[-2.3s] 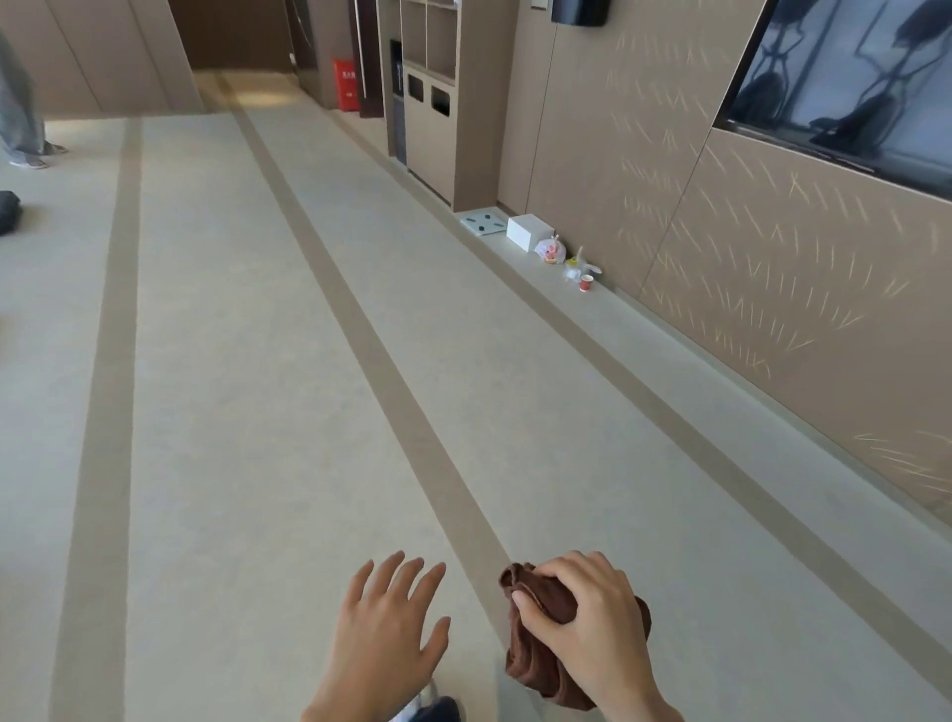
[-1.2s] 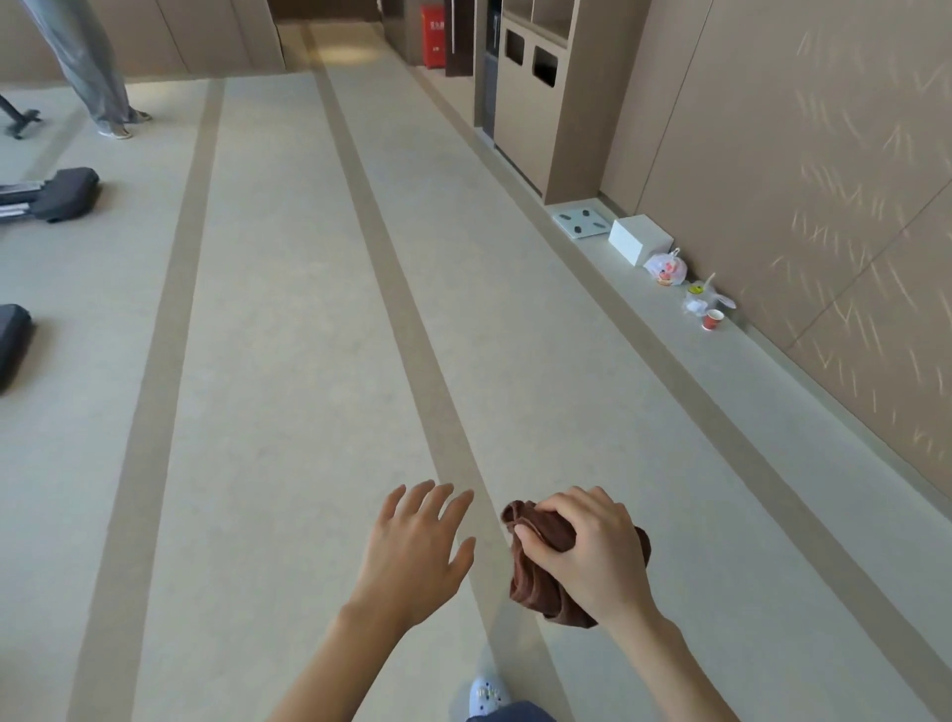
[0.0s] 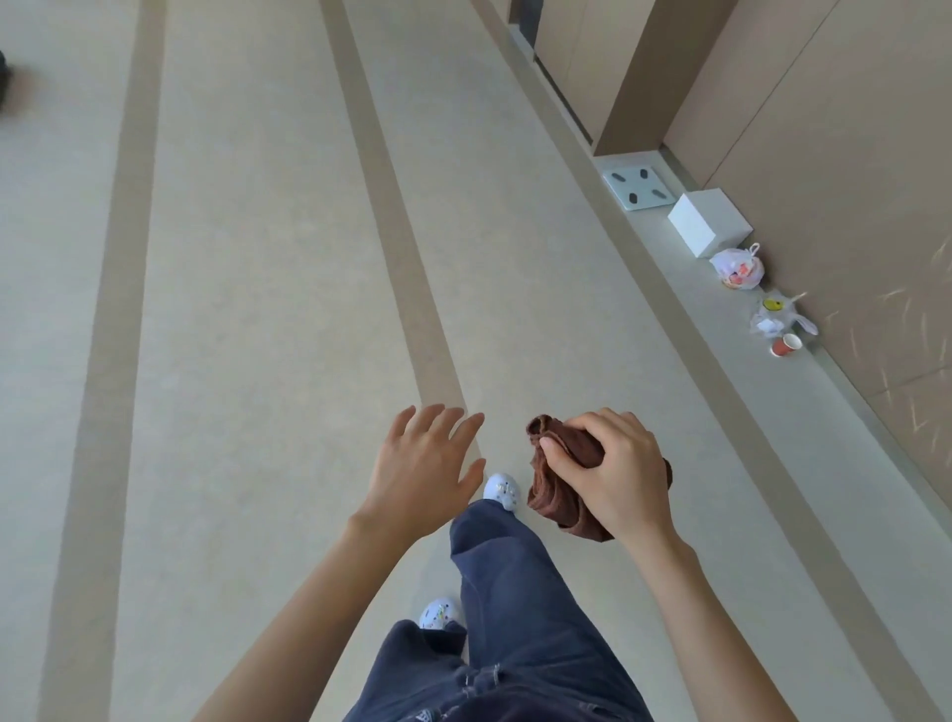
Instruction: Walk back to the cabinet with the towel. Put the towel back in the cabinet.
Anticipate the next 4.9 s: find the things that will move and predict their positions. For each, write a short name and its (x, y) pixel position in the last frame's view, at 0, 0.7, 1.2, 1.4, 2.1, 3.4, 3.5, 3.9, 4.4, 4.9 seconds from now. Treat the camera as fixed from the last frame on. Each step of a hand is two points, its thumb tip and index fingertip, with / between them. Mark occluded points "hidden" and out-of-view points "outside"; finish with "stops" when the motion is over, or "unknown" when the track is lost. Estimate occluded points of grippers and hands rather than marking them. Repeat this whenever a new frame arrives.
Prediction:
brown towel: (583, 476) (580, 199) (513, 81) (503, 59) outside outside outside outside outside outside
left hand: (476, 458)/(468, 431) (509, 188)/(499, 189) (460, 68)/(459, 74) (456, 44)/(456, 52) outside outside outside outside outside outside
right hand: (549, 436)/(564, 439) (556, 169)/(566, 184) (494, 59)/(506, 74) (488, 38)/(499, 53) outside outside outside outside outside outside

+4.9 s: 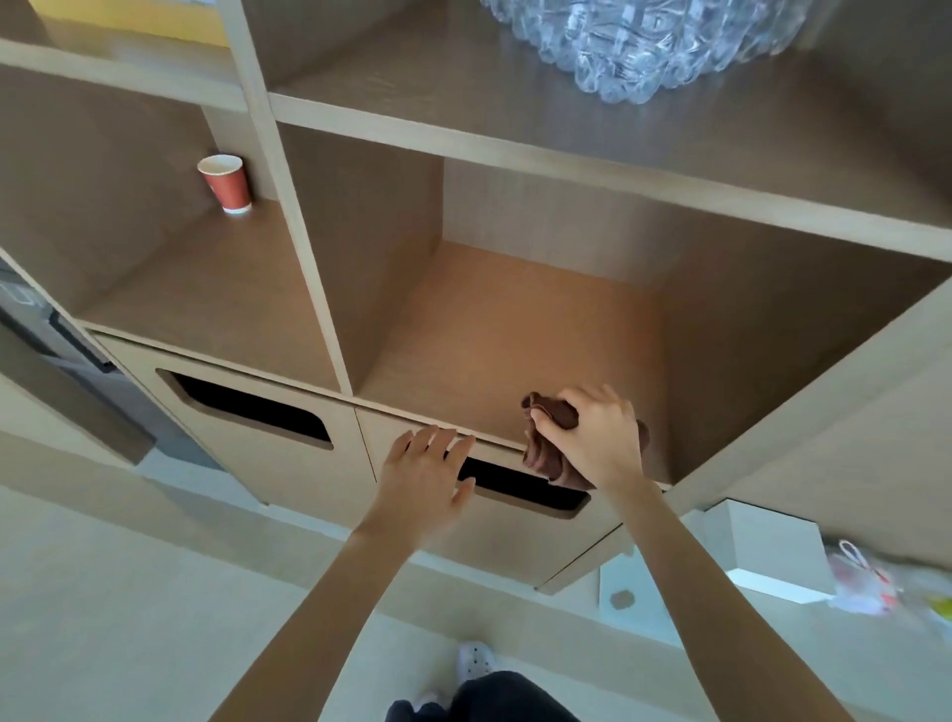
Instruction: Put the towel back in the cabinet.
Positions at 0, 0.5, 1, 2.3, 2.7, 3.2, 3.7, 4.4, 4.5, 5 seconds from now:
brown towel: (571, 439) (565, 419) (571, 423) (554, 399) (561, 391) (573, 359) (550, 379) stops
left hand: (466, 479)/(459, 460) (503, 431)/(504, 399) (551, 409)/(552, 390) (552, 400)/(563, 365) (550, 386)/(549, 368) (545, 326)/(549, 315) (487, 428)/(509, 415) (532, 340)/(530, 304) (541, 386)/(547, 357) (516, 426)/(517, 405)
right hand: (538, 409)/(556, 418) (541, 391)/(555, 381) (589, 425)/(593, 402) (568, 394)/(577, 374) (569, 374)/(573, 352) (618, 345)/(624, 330) (582, 449)/(570, 442) (603, 376)/(600, 355) (571, 380)/(577, 376) (561, 422)/(560, 412)

